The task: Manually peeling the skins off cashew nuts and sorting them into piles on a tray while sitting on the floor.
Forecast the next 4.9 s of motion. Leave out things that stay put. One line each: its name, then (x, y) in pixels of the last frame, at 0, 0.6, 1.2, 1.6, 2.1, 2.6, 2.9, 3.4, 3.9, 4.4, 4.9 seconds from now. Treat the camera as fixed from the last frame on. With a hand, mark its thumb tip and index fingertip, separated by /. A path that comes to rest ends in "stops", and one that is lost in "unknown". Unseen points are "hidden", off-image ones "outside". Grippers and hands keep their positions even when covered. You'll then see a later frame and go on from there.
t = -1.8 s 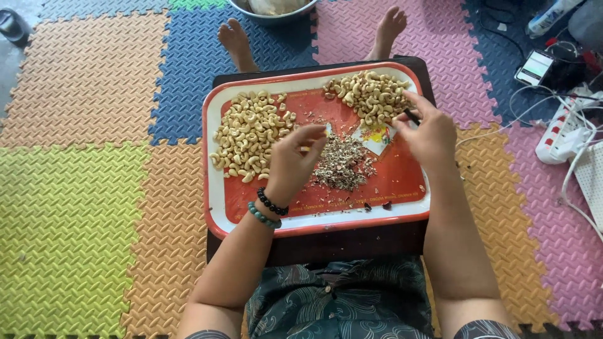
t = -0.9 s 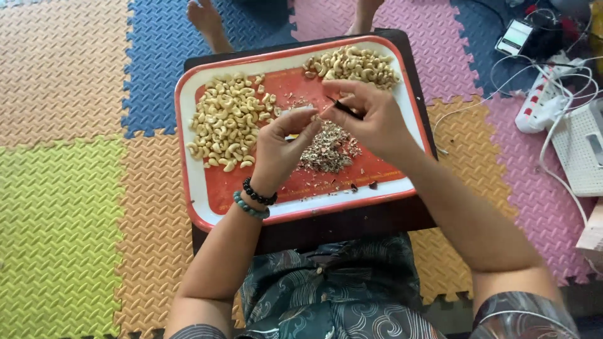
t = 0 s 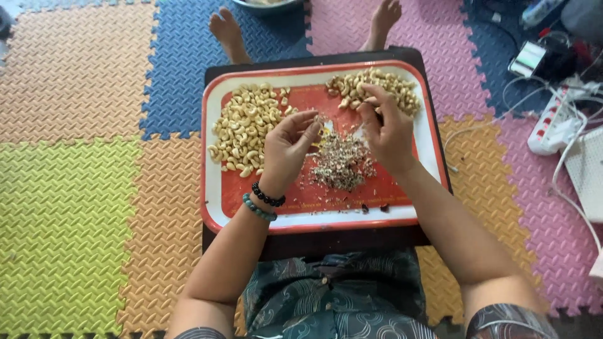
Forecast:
small black-handled knife: (375, 114) (351, 134) (356, 139) (357, 139) (359, 136) (360, 138) stops
cashew nut: (318, 120) (325, 121) (327, 124) (327, 124) (330, 125) (329, 125) (326, 126) stops
left hand: (317, 124)/(315, 113) (322, 128)/(320, 118) (327, 129)/(325, 122) (326, 130)/(325, 121) (326, 129)/(327, 117) (326, 131)/(327, 120) (321, 127)/(326, 117) (319, 127)/(325, 121) (322, 129)/(325, 124) (324, 129)/(326, 127) (319, 127)/(322, 123)
right hand: (364, 104)/(364, 86) (333, 130)/(331, 115) (336, 130)/(331, 119) (337, 129)/(334, 118) (338, 127)/(334, 116) (337, 129)/(333, 117) (339, 130)/(336, 118) (336, 133)/(331, 122) stops

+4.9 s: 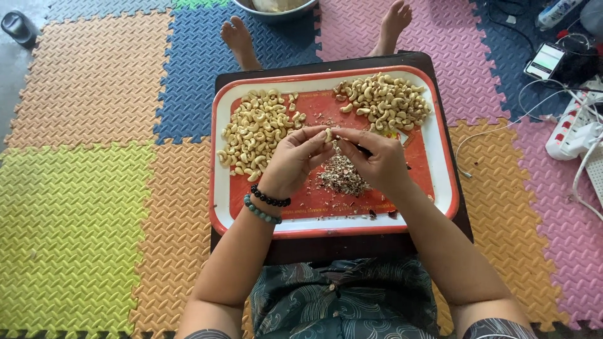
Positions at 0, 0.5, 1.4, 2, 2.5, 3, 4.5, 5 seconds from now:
small black-handled knife: (362, 149) (364, 148) (401, 120) (365, 142) (358, 145) (360, 147) hidden (358, 152)
cashew nut: hidden hidden hidden (346, 140) (329, 129) (332, 130) (329, 136) (332, 137)
left hand: (323, 134)/(326, 129) (326, 136)/(330, 132) (317, 133)/(319, 124) (343, 147)/(344, 135) (322, 129)/(327, 118) (331, 137)/(329, 121) (335, 144)/(327, 129) (335, 145)/(329, 130)
right hand: (340, 141)/(336, 129) (343, 139)/(340, 128) (393, 130)/(394, 99) (342, 147)/(342, 112) (341, 140)/(335, 120) (340, 140)/(336, 121) (340, 138)/(331, 127) (336, 144)/(331, 127)

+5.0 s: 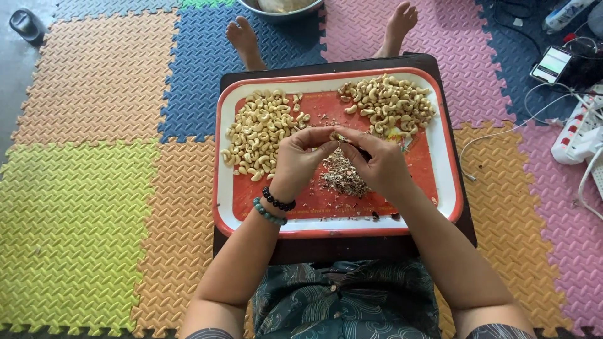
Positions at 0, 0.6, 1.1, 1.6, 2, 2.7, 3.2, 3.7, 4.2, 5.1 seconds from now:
left hand: (339, 145)/(333, 129) (339, 145)/(331, 130) (343, 145)/(332, 132) (342, 145)/(331, 133) (343, 145)/(331, 132) (341, 146)/(332, 131) (324, 130)/(331, 128) (331, 134)/(332, 124) stops

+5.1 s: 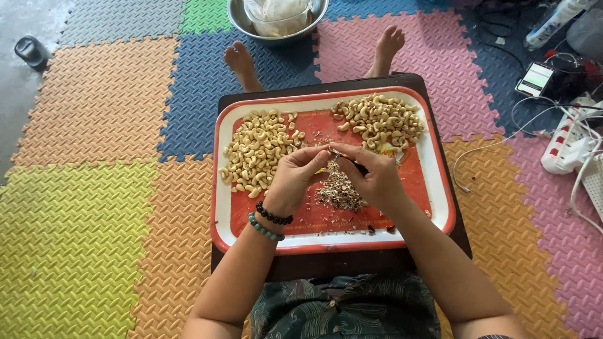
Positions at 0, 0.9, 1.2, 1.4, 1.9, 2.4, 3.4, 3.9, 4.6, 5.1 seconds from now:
small black-handled knife: (356, 165) (358, 164) (359, 165) (360, 163) (360, 166) (359, 166) (357, 165) (355, 165) (358, 165) (372, 156)
left hand: (326, 153)/(328, 147) (325, 150)/(326, 143) (329, 153)/(329, 148) (328, 154)/(326, 145) (327, 154)/(327, 141) (328, 156)/(326, 141) (329, 157)/(327, 146) (332, 158)/(327, 148) (329, 155)/(330, 146) (316, 148)/(313, 142)
right hand: (336, 157)/(331, 139) (340, 157)/(336, 140) (340, 154)/(334, 142) (340, 156)/(335, 142) (340, 154)/(331, 141) (340, 158)/(332, 143) (339, 160)/(335, 144) (337, 159)/(333, 144) (338, 158)/(334, 143) (354, 143)/(347, 130)

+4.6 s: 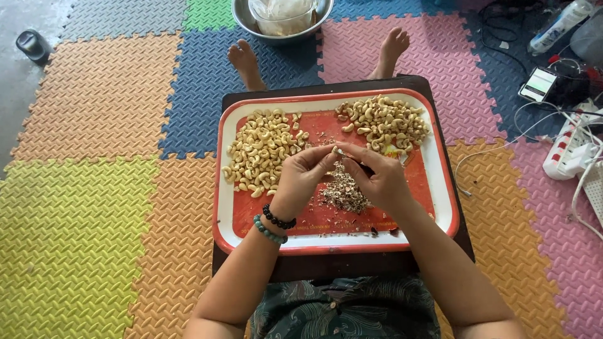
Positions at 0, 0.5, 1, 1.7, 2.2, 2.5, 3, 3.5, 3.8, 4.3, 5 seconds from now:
small black-handled knife: (363, 167) (377, 158) (340, 156) (363, 154) (365, 165) (362, 168) (363, 171) (362, 171) (363, 169) stops
left hand: (334, 156)/(334, 147) (320, 149)/(318, 142) (315, 154)/(316, 146) (336, 163)/(338, 152) (329, 156)/(328, 149) (332, 158)/(330, 148) (334, 161)/(331, 151) (336, 159)/(332, 151) (335, 158)/(332, 151) stops
right hand: (343, 159)/(339, 144) (359, 144)/(352, 131) (335, 160)/(328, 135) (340, 157)/(350, 126) (346, 157)/(340, 143) (342, 161)/(337, 145) (342, 163)/(336, 149) (342, 160)/(335, 151) (343, 159)/(337, 150) (349, 158)/(342, 144) (344, 158)/(341, 147)

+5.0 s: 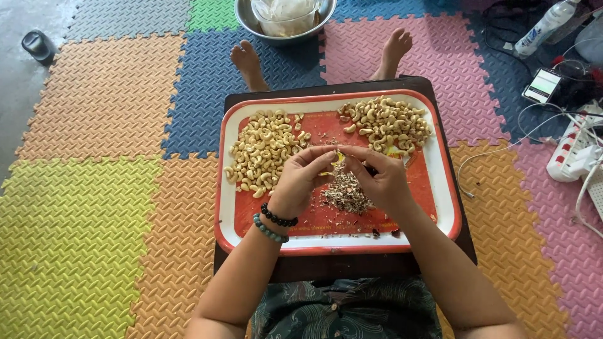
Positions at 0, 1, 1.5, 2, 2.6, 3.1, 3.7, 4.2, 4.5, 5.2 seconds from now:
small black-handled knife: (367, 167) (389, 144) (374, 163) (368, 167) (372, 167) (372, 166) (377, 164) (370, 166) (385, 158) (384, 146)
cashew nut: hidden (368, 142) (336, 147) (339, 150) (340, 151) (340, 152) (341, 151) (337, 150) hidden hidden
left hand: (333, 154)/(334, 147) (336, 160)/(335, 145) (338, 157)/(333, 145) (339, 159)/(335, 149) (340, 159)/(338, 151) (339, 160)/(338, 152) (340, 160)/(336, 150) (337, 158)/(331, 153) (334, 155)/(330, 157) (321, 149)/(322, 144)
right hand: (346, 158)/(342, 147) (368, 145)/(374, 115) (354, 151)/(348, 138) (348, 156)/(343, 142) (352, 156)/(346, 144) (351, 155)/(344, 143) (355, 150)/(349, 139) (350, 158)/(343, 146) (364, 146)/(359, 129) (370, 150)/(377, 116)

